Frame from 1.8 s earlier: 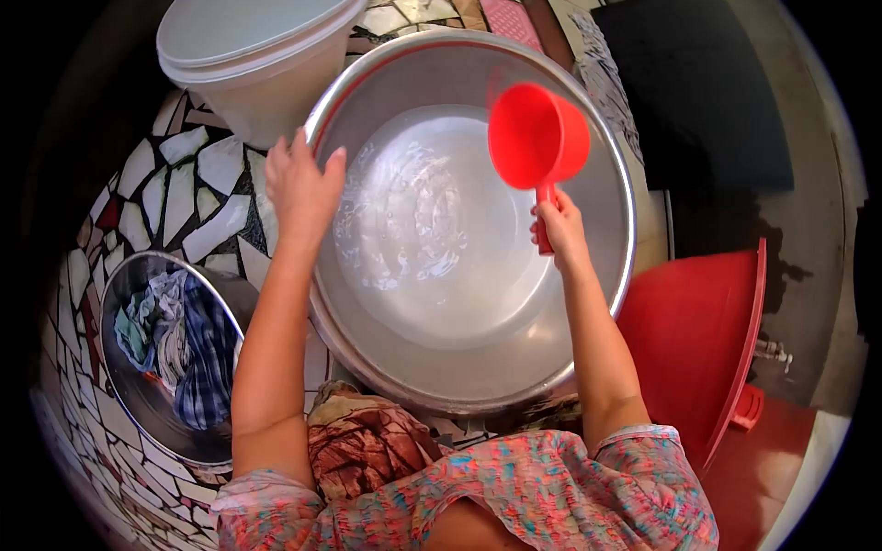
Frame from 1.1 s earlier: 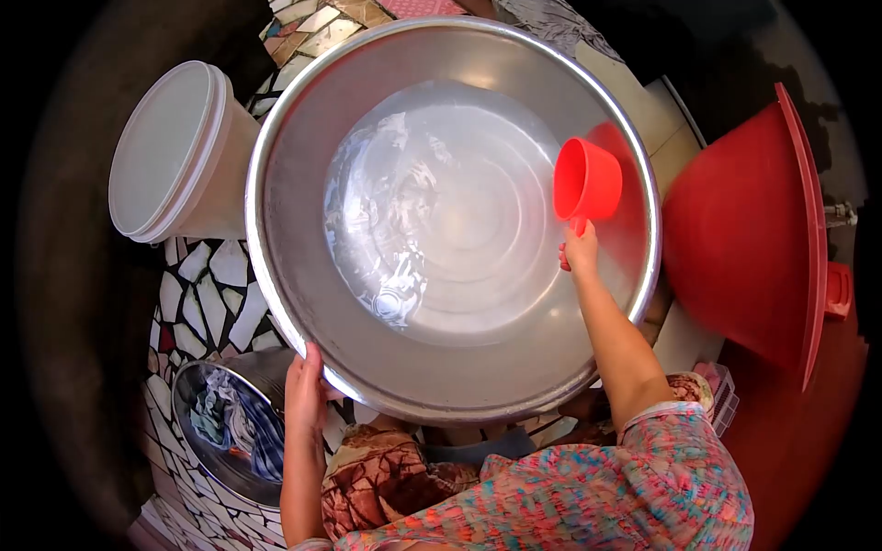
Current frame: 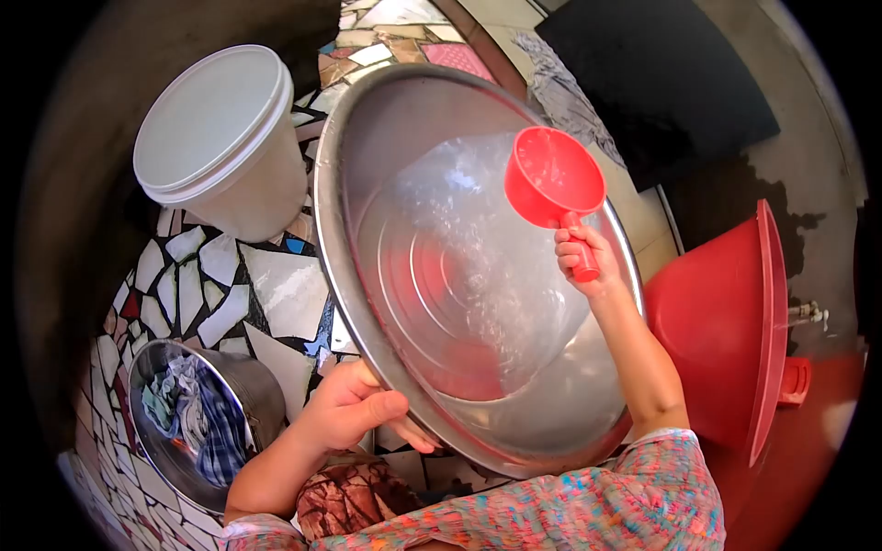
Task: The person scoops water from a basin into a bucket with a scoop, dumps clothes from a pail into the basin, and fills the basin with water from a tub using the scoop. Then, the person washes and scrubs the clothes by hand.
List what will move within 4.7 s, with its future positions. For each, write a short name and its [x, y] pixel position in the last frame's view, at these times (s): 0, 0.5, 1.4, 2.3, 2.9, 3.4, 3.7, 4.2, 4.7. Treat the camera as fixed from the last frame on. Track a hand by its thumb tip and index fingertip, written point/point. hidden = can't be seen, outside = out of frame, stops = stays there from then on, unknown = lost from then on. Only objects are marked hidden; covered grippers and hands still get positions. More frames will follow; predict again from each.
red plastic scoop: [555, 183] [343, 3] outside [521, 193] outside [230, 24] outside [579, 222] [506, 161]
large steel basin: [475, 269] [469, 255] [468, 257] [472, 259] [464, 259] stops
left hand: [397, 399]/[432, 387] [395, 396]/[427, 391] [387, 353]/[420, 347] [386, 354]/[416, 352] [372, 356]/[400, 359] [372, 359]/[401, 357] [379, 364]/[407, 361] [380, 361]/[402, 359] [371, 359]/[397, 358]
right hand: [575, 228]/[562, 223] [398, 1]/[398, 10] [353, 56]/[364, 26] [538, 220]/[533, 221] outside/[387, 1] [256, 63]/[271, 30] [429, 45]/outside [561, 262]/[574, 251] [548, 197]/[534, 192]

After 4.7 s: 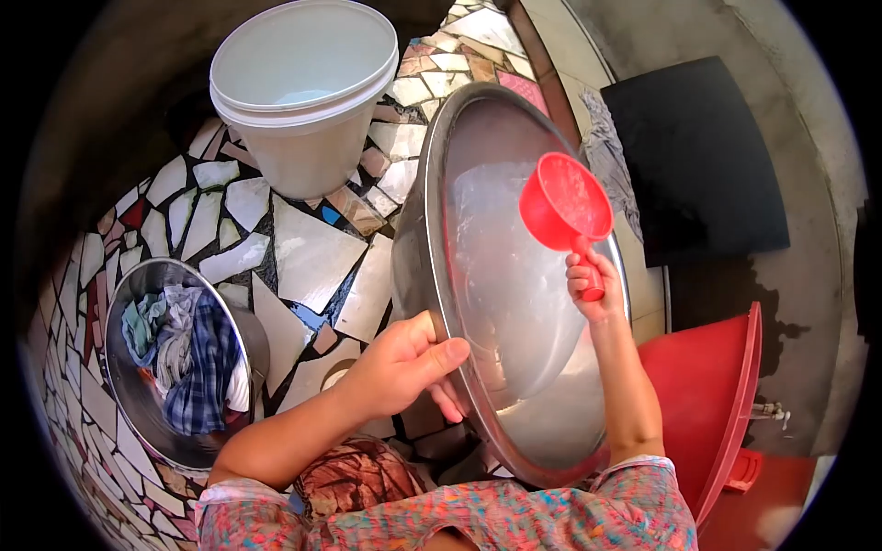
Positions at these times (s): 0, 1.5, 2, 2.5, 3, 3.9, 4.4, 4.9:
red plastic scoop: [566, 209] [604, 255] [562, 250] [573, 141] outside [605, 289] [552, 235] [561, 95]
large steel basin: [513, 282] [504, 286] [525, 276] [501, 284] [469, 281] [516, 282] [520, 270] [486, 275]
right hand: [592, 251]/[580, 243] [588, 282]/[599, 274] [551, 269]/[551, 265] [626, 191]/[597, 185] [490, 11]/[496, 3] [577, 311]/[599, 306] [555, 257]/[553, 252] [626, 145]/[593, 138]

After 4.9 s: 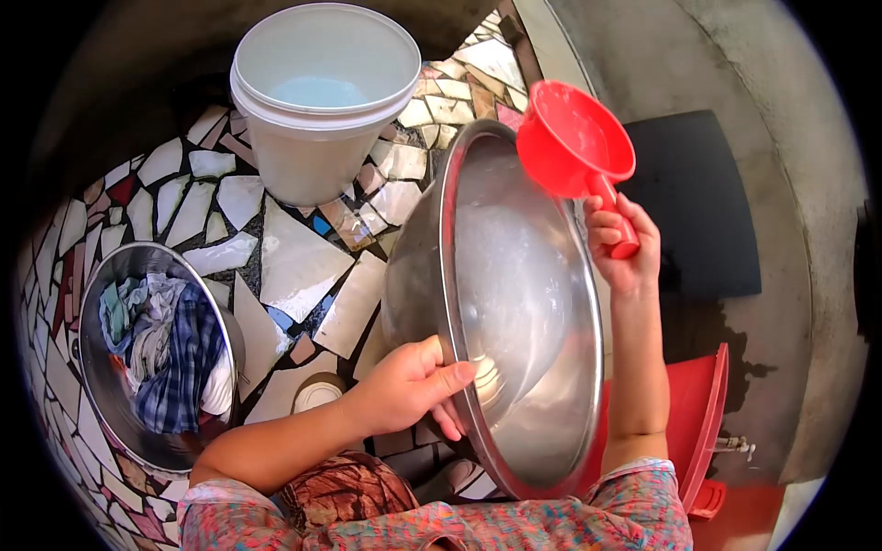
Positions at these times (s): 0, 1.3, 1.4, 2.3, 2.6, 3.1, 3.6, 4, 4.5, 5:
red plastic scoop: [575, 146] [576, 326] [571, 339] [565, 203] [565, 87] [456, 8] [594, 185] [561, 326] [545, 247] [552, 88]
large steel basin: [496, 306] [509, 314] [514, 314] [498, 304] [489, 309] [471, 306] [493, 313] [516, 307] [510, 300] [491, 310]
left hand: [467, 364]/[475, 371] [466, 361]/[470, 362] [465, 364]/[466, 366] [457, 358]/[464, 365] [451, 356]/[460, 364] [455, 363]/[463, 370] [453, 360]/[456, 368] [459, 363]/[460, 366] [450, 352]/[455, 358] [447, 354]/[449, 366]
right hand: [626, 199]/[597, 189] [548, 344]/[568, 339] [537, 362]/[561, 355] [601, 255]/[581, 243] [622, 129]/[592, 121] [465, 62]/[492, 25] [570, 242]/[587, 221] [526, 328]/[541, 334] [561, 277]/[550, 275] [606, 113]/[582, 111]

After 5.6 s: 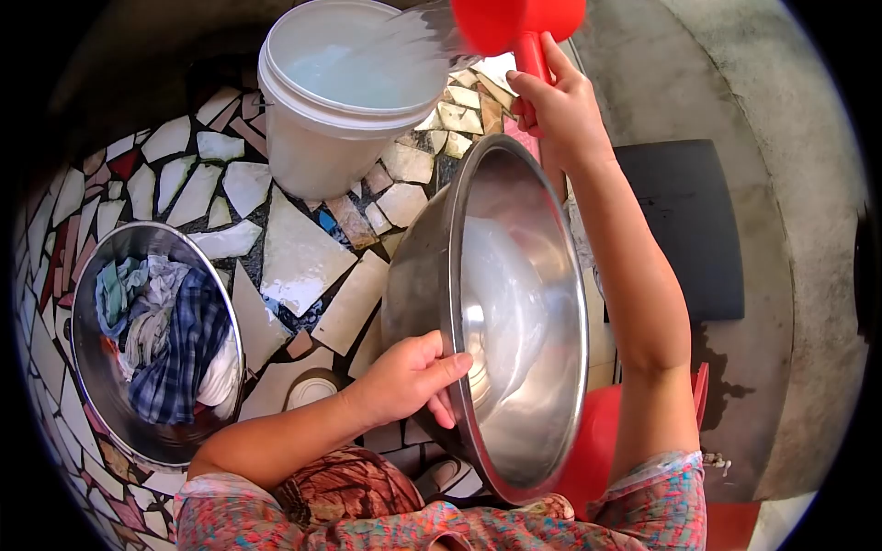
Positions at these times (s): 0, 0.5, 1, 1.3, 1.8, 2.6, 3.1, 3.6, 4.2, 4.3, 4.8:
red plastic scoop: [518, 21] [560, 329] [531, 285] [546, 250] [552, 97] [585, 134] [548, 335] [543, 259] [543, 69] [518, 50] [558, 123]
large steel basin: [489, 314] [515, 320] [526, 309] [515, 310] [503, 316] [506, 319] [531, 314] [522, 308] [502, 313] [496, 313] [510, 317]
left hand: [468, 358]/[464, 373] [470, 351]/[468, 364] [474, 348]/[475, 353] [465, 344]/[465, 356] [463, 343]/[463, 360] [466, 348]/[467, 362] [476, 351]/[473, 358] [458, 340]/[462, 349] [458, 342]/[457, 359] [459, 342]/[457, 360] [475, 343]/[474, 358]
right hand: [514, 76]/[538, 43] [537, 337]/[550, 338] [533, 297]/[529, 294] [567, 287]/[555, 277] [602, 119]/[574, 112] [551, 198]/[580, 172] [509, 337]/[533, 344] [561, 285]/[552, 277] [586, 98]/[567, 95] [552, 78]/[543, 71] [547, 157]/[579, 113]

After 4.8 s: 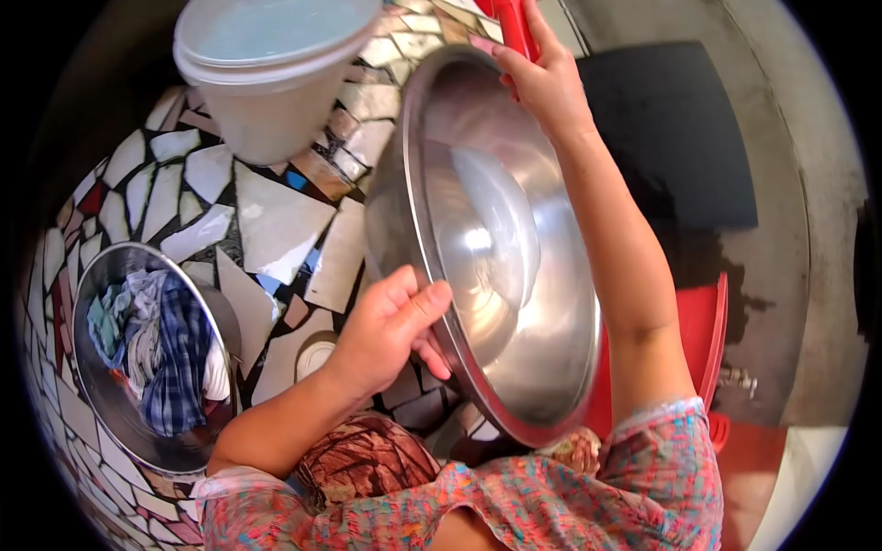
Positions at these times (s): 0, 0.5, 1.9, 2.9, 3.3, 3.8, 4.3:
red plastic scoop: [507, 14] [562, 263] outside [560, 268] [530, 211] [587, 99] outside
large steel basin: [485, 245] [563, 253] [511, 260] [573, 262] [567, 239] [544, 249] [494, 253]
left hand: [445, 284]/[451, 301] [512, 300]/[511, 300] [514, 282]/[515, 299] [506, 270]/[510, 286] [495, 265]/[498, 276] [478, 267]/[480, 289] [474, 275]/[477, 296]
right hand: [503, 52]/outside [532, 259]/[536, 261] outside [541, 262]/[538, 263] [524, 207]/[524, 206] [633, 129]/[608, 117] outside

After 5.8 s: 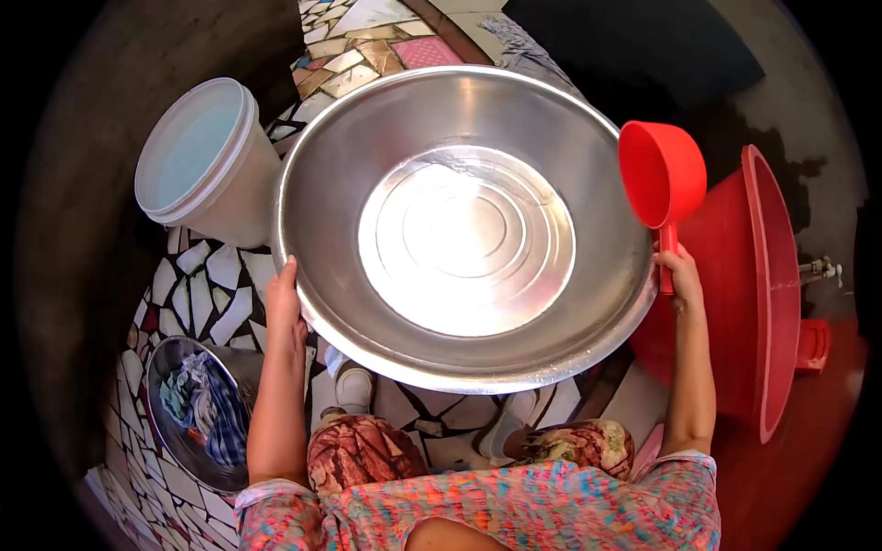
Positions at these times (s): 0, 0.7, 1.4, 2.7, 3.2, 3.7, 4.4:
red plastic scoop: [661, 179] outside hidden [603, 282] [645, 432] [641, 433] [519, 132]
large steel basin: [466, 230] [537, 174] [486, 117] [454, 231] [447, 215] stops
left hand: [290, 257]/[307, 258] [369, 281]/[363, 273] [365, 280]/[362, 273] [285, 268]/[270, 262] [224, 289]/[206, 275] [147, 429]/[125, 433] [196, 462]/[202, 462]
right hand: [660, 254]/[657, 246] [726, 45]/[712, 36] unknown

